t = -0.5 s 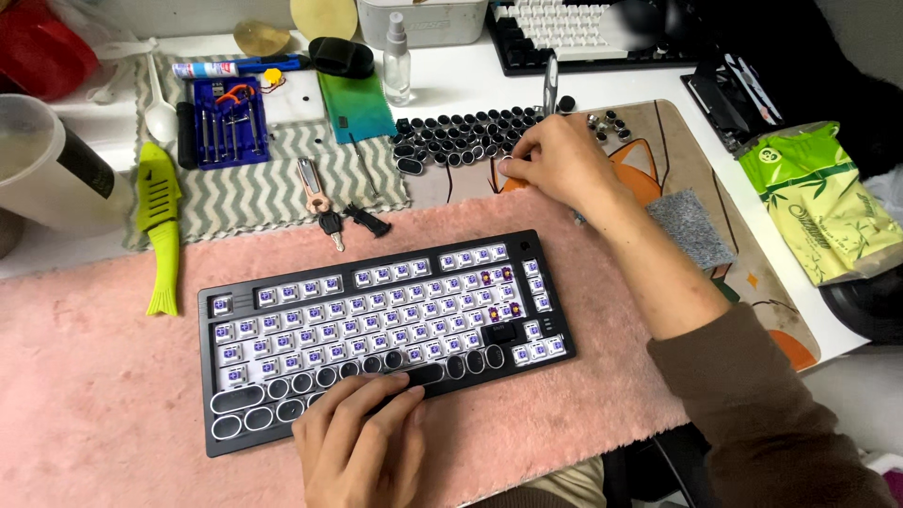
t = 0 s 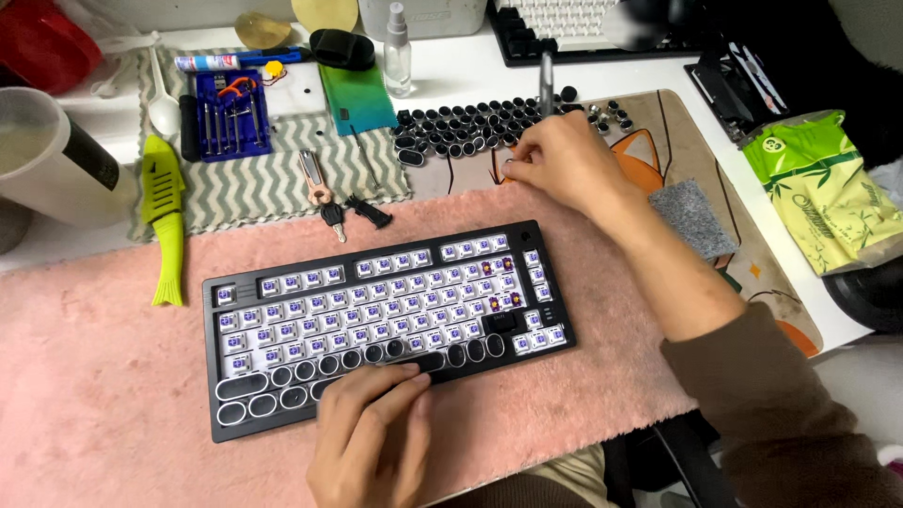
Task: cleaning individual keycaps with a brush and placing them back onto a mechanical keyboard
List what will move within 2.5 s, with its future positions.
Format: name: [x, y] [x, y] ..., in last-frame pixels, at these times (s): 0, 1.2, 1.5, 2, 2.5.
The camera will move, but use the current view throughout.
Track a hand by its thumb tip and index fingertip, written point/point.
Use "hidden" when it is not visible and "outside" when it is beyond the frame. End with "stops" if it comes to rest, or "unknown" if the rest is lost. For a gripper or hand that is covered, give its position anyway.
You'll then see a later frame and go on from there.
round black keycap: hidden [533, 385] [527, 408] [561, 424] [571, 436]
gray and blue toothbrush: [549, 113] [639, 349] [662, 359] [642, 358] [632, 344]
left hand: [426, 388]/[428, 380] [527, 397]/[527, 386] [525, 410]/[520, 405] [546, 437]/[550, 423] [559, 447]/[560, 436]
right hand: [504, 172]/[516, 169] [616, 373]/[571, 322] [656, 406]/[617, 309] [601, 367]/[599, 366] [580, 326]/[585, 363]

